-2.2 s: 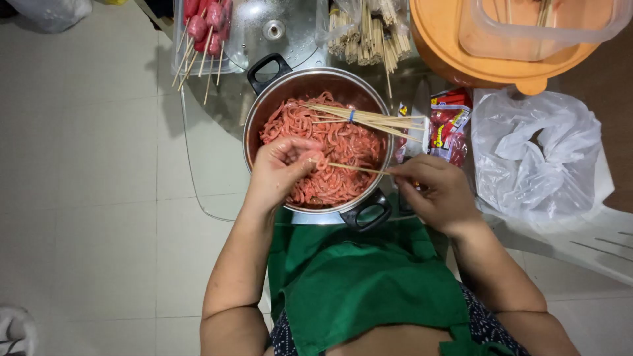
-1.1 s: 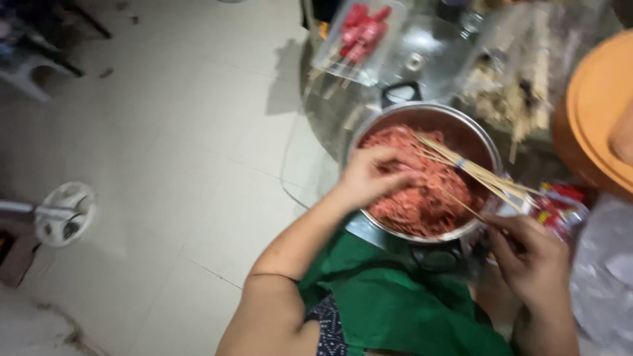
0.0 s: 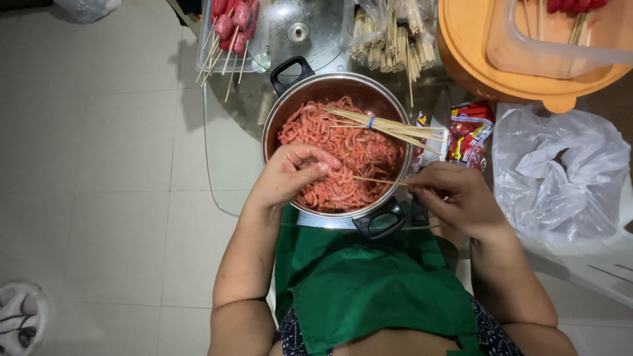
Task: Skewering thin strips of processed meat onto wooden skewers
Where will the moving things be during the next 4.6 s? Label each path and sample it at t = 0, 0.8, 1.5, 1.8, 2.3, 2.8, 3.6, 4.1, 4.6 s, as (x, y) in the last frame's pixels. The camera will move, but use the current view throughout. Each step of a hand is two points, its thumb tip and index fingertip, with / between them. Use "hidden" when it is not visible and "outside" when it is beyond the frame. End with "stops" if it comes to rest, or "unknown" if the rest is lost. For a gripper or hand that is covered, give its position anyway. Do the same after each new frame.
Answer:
wooden skewer: (374, 180) (373, 160) (391, 150) (394, 153) (399, 150) (399, 153) (382, 160) (370, 167) (373, 162)
thin pink meat strip: (341, 176) (342, 150) (381, 146) (387, 150) (396, 148) (394, 150) (375, 156) (364, 165) (367, 160)
thin pink meat strip: hidden hidden hidden hidden hidden (330, 143) (326, 149) stops
left hand: (335, 166)/(342, 159) (334, 159)/(336, 143) (337, 159)/(339, 159) (332, 148)/(339, 148) (350, 138)/(345, 140) (331, 147)/(344, 133) (327, 147)/(326, 132) (327, 150)/(337, 136) (327, 149)/(328, 134)
right hand: (412, 188)/(403, 183) (407, 178)/(400, 166) (428, 171)/(422, 162) (435, 176)/(430, 166) (444, 178)/(438, 166) (446, 177)/(436, 168) (423, 179)/(416, 171) (409, 185)/(404, 175) (413, 180)/(408, 174)

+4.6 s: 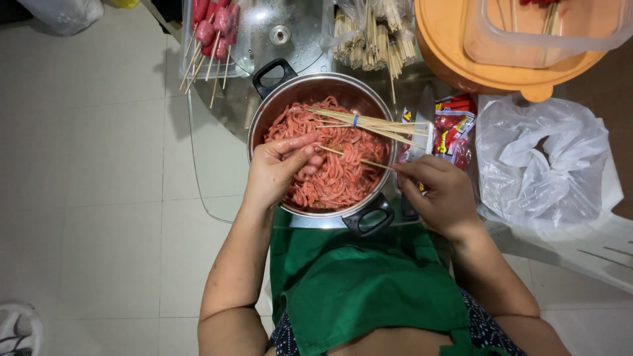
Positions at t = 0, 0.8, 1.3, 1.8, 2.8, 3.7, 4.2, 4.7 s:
wooden skewer: (358, 159) (358, 166) (360, 172) (361, 181) (360, 162) (363, 175) (360, 167) (360, 170)
thin pink meat strip: (352, 157) (353, 164) (355, 171) (352, 180) hidden hidden hidden hidden
thin pink meat strip: (314, 152) (318, 157) (320, 167) (325, 176) (335, 157) (335, 170) (336, 161) (333, 164)
left hand: (312, 149)/(313, 134) (308, 151)/(305, 140) (310, 161)/(308, 151) (323, 171)/(324, 159) (333, 167)/(331, 149) (324, 165)/(323, 151) (326, 170)/(329, 154) (315, 163)/(313, 153)
right hand: (398, 175)/(393, 169) (404, 181)/(395, 174) (404, 186)/(396, 179) (402, 189)/(393, 184) (399, 179)/(394, 171) (408, 187)/(400, 180) (402, 181)/(393, 176) (403, 184)/(393, 176)

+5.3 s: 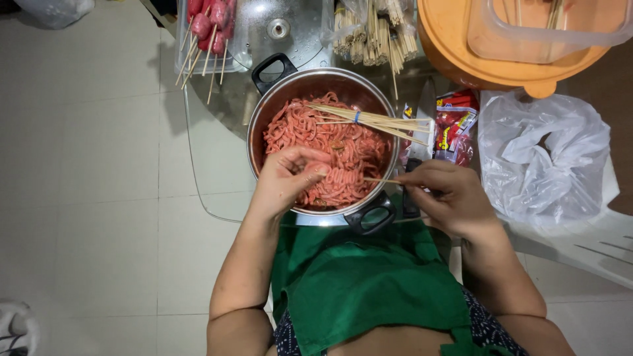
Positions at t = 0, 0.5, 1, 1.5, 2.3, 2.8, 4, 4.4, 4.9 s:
wooden skewer: (362, 178) (360, 164) (359, 176) (358, 176) (341, 142) (343, 144) (322, 143) (315, 143) (316, 142)
thin pink meat strip: (337, 176) (339, 158) (334, 173) (333, 173) (320, 138) (322, 140) (298, 133) (304, 137) (310, 138)
left hand: (329, 170)/(329, 154) (330, 169)/(330, 155) (315, 166)/(320, 157) (322, 168)/(325, 159) (305, 148)/(304, 136) (299, 145)/(290, 137) (279, 121)/(292, 108) (289, 123)/(302, 110) (314, 136)/(310, 113)
right hand: (407, 187)/(399, 182) (403, 183)/(393, 173) (409, 185)/(398, 178) (400, 180)/(390, 174) (382, 154)/(376, 147) (386, 156)/(382, 148) (358, 161)/(353, 156) (348, 165)/(344, 163) (354, 163)/(347, 159)

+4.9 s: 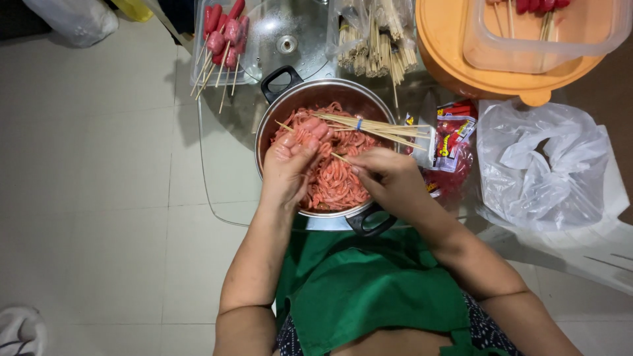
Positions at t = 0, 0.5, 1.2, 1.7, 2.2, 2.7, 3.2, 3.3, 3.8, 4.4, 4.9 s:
wooden skewer: (320, 148) (323, 148) (324, 144) (354, 134) (370, 137) (372, 137) (369, 141) (368, 141) (364, 141) (357, 146) (359, 146)
thin pink meat strip: (315, 144) (317, 145) (313, 137) (339, 127) (358, 129) (360, 130) (359, 134) (358, 134) (355, 136) (348, 141) (349, 140)
left hand: (318, 142)/(315, 122) (309, 136)/(307, 119) (325, 139)/(317, 115) (314, 155)/(308, 144) (312, 170)/(308, 168) (289, 157)/(292, 152) (298, 157)/(302, 154) (305, 168)/(316, 167) (307, 147)/(310, 135) (305, 129)/(306, 116) (305, 158)/(298, 153)
right hand: (355, 168)/(349, 164) (357, 169)/(349, 162) (357, 169)/(353, 161) (386, 152)/(381, 144) (402, 155)/(398, 147) (403, 157)/(399, 148) (402, 162)/(398, 152) (399, 162)/(397, 153) (395, 163)/(393, 153) (388, 167)/(385, 157) (391, 164)/(386, 156)

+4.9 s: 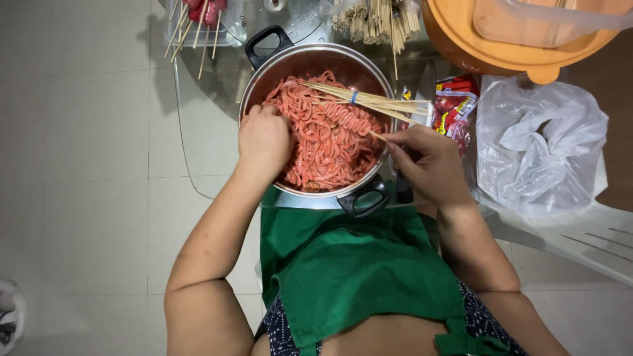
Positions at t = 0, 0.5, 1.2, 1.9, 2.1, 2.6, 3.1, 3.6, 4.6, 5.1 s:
wooden skewer: (354, 124) (366, 120) (364, 122) (351, 133) (351, 132) (352, 131) (352, 148) (354, 151) (351, 156) (351, 162)
thin pink meat strip: (343, 117) (356, 113) (354, 115) (342, 128) (342, 127) (344, 125) hidden hidden hidden hidden
thin pink meat strip: hidden hidden (299, 120) (304, 120) (306, 119) (320, 125) (311, 132) (314, 139) (310, 145) (316, 154)
left hand: (294, 134)/(286, 128) (292, 140)/(284, 134) (301, 124)/(314, 101) (301, 109)/(304, 95) (304, 113)/(305, 98) (319, 132)/(321, 117) (304, 126)/(309, 119) (304, 135)/(310, 128) (303, 140)/(308, 134) (311, 145)/(321, 143)
right hand: (388, 145)/(383, 135) (397, 143)/(393, 134) (396, 145)/(394, 137) (386, 156)/(381, 148) (387, 155)/(381, 147) (386, 154)/(381, 146) (390, 166)/(384, 159) (394, 169)/(388, 162) (392, 169)/(386, 163) (389, 172)/(383, 165)

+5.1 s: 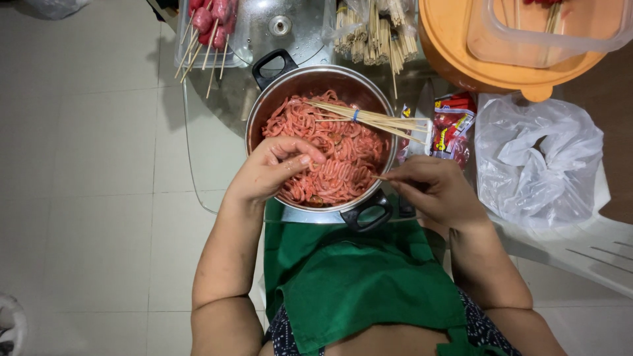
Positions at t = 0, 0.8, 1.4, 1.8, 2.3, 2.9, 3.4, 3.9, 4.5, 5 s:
wooden skewer: (352, 173) (353, 154) (349, 153) (348, 165) (349, 173) (351, 179) (351, 159) (351, 159) (339, 148) (330, 149)
thin pink meat strip: (318, 166) (323, 145) (312, 145) (310, 156) (313, 166) (325, 178) (322, 151) (323, 151) (315, 137) (312, 139)
left hand: (314, 157)/(323, 155) (314, 150)/(314, 142) (310, 153)/(299, 136) (301, 152)/(301, 139) (305, 163)/(309, 153) (317, 173)/(324, 166) (311, 157)/(307, 144) (313, 156)/(311, 148) (292, 128)/(297, 119) (297, 128)/(301, 112)
right hand: (390, 183)/(383, 176) (391, 175)/(387, 167) (388, 175)/(384, 165) (390, 182)/(384, 174) (392, 184)/(385, 178) (395, 186)/(386, 181) (394, 179)/(388, 173) (397, 179)/(389, 172) (376, 172)/(370, 161) (364, 166)/(359, 164)

